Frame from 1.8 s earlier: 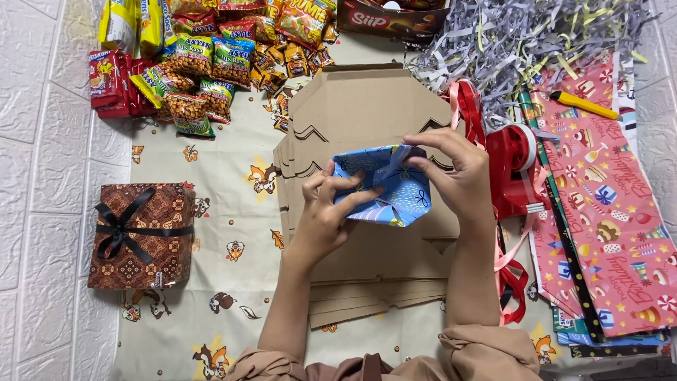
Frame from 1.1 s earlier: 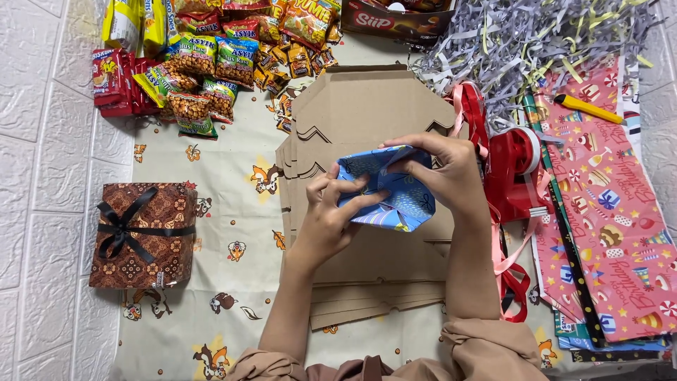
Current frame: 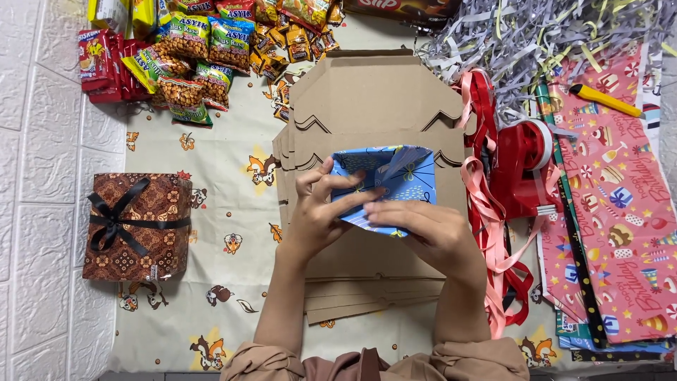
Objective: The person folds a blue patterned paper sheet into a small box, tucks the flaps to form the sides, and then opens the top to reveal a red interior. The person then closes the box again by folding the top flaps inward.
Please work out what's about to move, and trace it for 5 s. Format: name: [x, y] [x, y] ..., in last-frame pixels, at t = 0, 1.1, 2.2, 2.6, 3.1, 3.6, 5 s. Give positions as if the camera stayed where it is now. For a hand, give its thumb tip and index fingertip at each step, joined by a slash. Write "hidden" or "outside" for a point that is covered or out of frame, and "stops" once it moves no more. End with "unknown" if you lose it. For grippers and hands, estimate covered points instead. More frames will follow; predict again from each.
left hand: [370, 212]/[375, 196] [354, 212]/[348, 205] [350, 198]/[339, 204] [357, 212]/[348, 215] [375, 202]/[365, 189] [380, 183]/[369, 189] [355, 166]/[361, 160]
right hand: [384, 224]/[369, 222] [416, 201]/[416, 201] [406, 183]/[418, 184] [399, 182]/[450, 138] [386, 186]/[410, 140] [398, 179]/[402, 156] [406, 173]/[401, 184]

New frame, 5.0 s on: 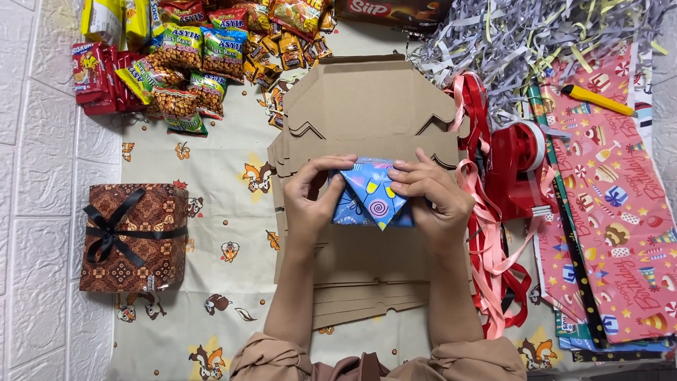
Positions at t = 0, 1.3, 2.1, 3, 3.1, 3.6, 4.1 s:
box wrapped in blue patterned paper: [373, 193] [375, 194] [387, 192] stops
left hand: [346, 173]/[352, 166] [361, 198]/[376, 182] [392, 221]/[394, 210] [400, 231]/[403, 231] [402, 221]/[408, 218] [397, 229]/[398, 192] [394, 228]/[393, 194]
right hand: [396, 178]/[391, 190] [398, 176]/[393, 192] [430, 175]/[423, 172] [425, 186]/[401, 193] [425, 184]/[401, 188] [423, 178]/[400, 185] [426, 176]/[397, 179]

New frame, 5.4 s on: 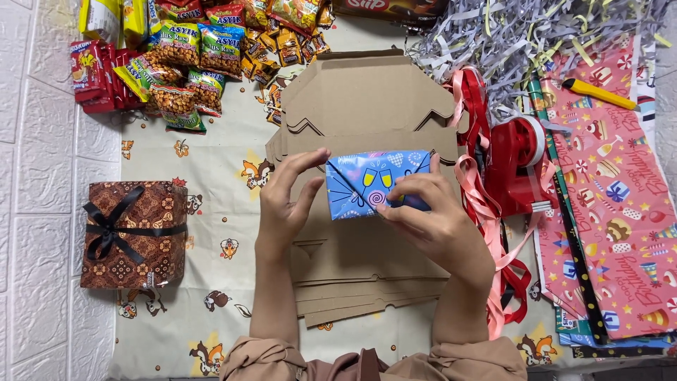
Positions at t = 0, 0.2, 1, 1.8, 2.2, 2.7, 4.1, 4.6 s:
box wrapped in blue patterned paper: [379, 185] [381, 185] [380, 186] [374, 177] stops
left hand: [322, 176]/[323, 151] [332, 171]/[332, 157] [329, 171]/[329, 169] [376, 213]/[374, 173] [377, 211]/[374, 176] [372, 209]/[369, 179] stops
right hand: [386, 216]/[384, 215] [385, 214]/[378, 200] [379, 215]/[371, 212] [379, 205]/[384, 208] [379, 204]/[382, 210] [380, 200]/[375, 193] [378, 202]/[375, 201] [386, 197]/[381, 200]

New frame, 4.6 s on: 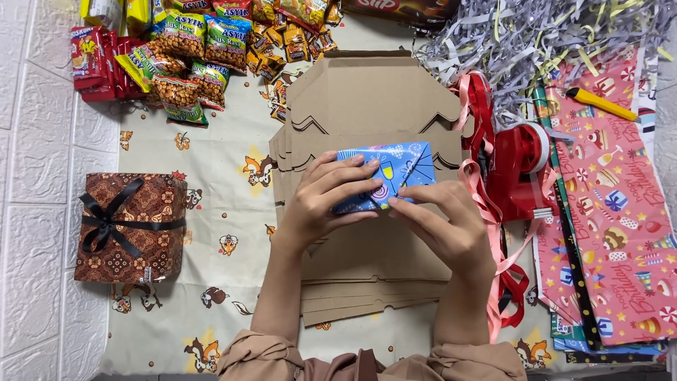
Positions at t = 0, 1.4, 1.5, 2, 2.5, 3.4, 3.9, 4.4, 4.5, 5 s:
left hand: [381, 213]/[380, 183] [379, 209]/[381, 203] [379, 209]/[381, 206] [382, 215]/[382, 212] stops
right hand: [398, 199]/[392, 202] [404, 208]/[393, 203] [401, 204]/[394, 197] [434, 189]/[392, 178] [469, 194]/[427, 178] [544, 191]/[543, 197] [551, 190]/[544, 198] [552, 197]/[547, 203] [550, 200]/[544, 206] [543, 227]/[539, 230]

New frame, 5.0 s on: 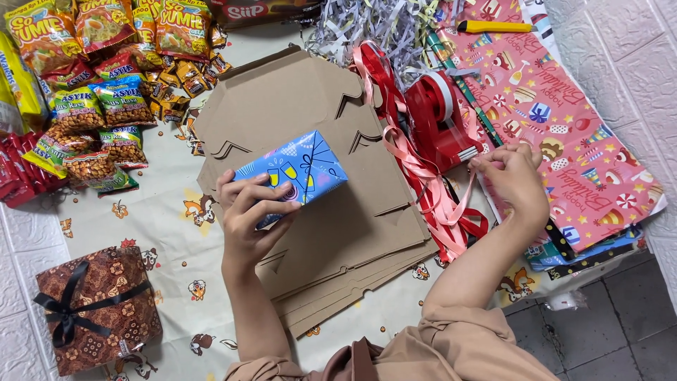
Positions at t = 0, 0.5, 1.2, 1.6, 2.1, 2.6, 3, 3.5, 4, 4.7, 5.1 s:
box wrapped in blue patterned paper: [291, 177] [291, 176] [285, 178] [278, 180] [276, 181] [283, 182] [283, 179] [284, 178] [281, 179] stops
small piece of clear tape: hidden [472, 158] [420, 163] [308, 208] [292, 214] [288, 211] hidden hidden hidden hidden hidden
left hand: [298, 208]/[297, 207] [299, 208]/[297, 207] [294, 211]/[290, 210] [297, 215]/[295, 209] [297, 213]/[293, 208] [302, 214]/[298, 208] [297, 210]/[275, 194] [296, 209]/[273, 193] [298, 210]/[274, 194] [294, 211]/[269, 192] [289, 216]/[265, 195]
right hand: [474, 161]/[474, 165] [472, 158]/[474, 163] [429, 152]/[426, 157] [313, 207]/[310, 210] [297, 213]/[292, 214] [291, 204]/[293, 206] [287, 202]/[287, 200] [289, 202]/[289, 195] [292, 200]/[303, 140] [290, 212]/[281, 189] [304, 204]/[296, 141]

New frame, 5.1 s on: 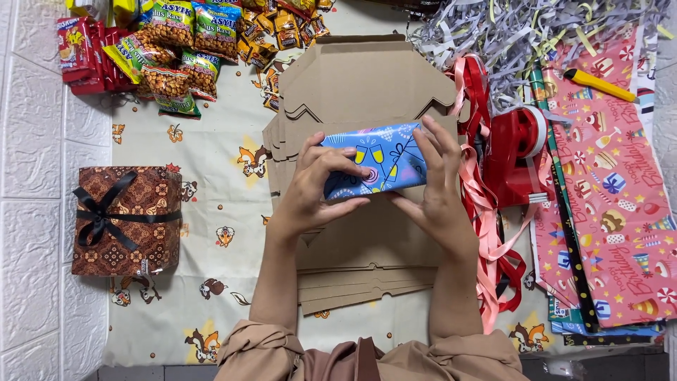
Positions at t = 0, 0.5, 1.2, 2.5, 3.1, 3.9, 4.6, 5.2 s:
box wrapped in blue patterned paper: [374, 162] [381, 174] [404, 144] [394, 174] [396, 194] [394, 203] [396, 206] [396, 211]
left hand: [369, 200]/[358, 172] [323, 156]/[317, 143] [335, 182]/[369, 152] [380, 205]/[386, 197] [394, 240]/[387, 234] [402, 254]/[403, 250] [398, 256]/[399, 255] [383, 248]/[386, 245]
right hand: [383, 192]/[415, 131] [434, 206]/[444, 128] [404, 180]/[501, 103] [416, 218]/[438, 188] [429, 230]/[437, 231] [416, 240]/[412, 246] [410, 243]/[417, 235] [413, 251]/[411, 254]

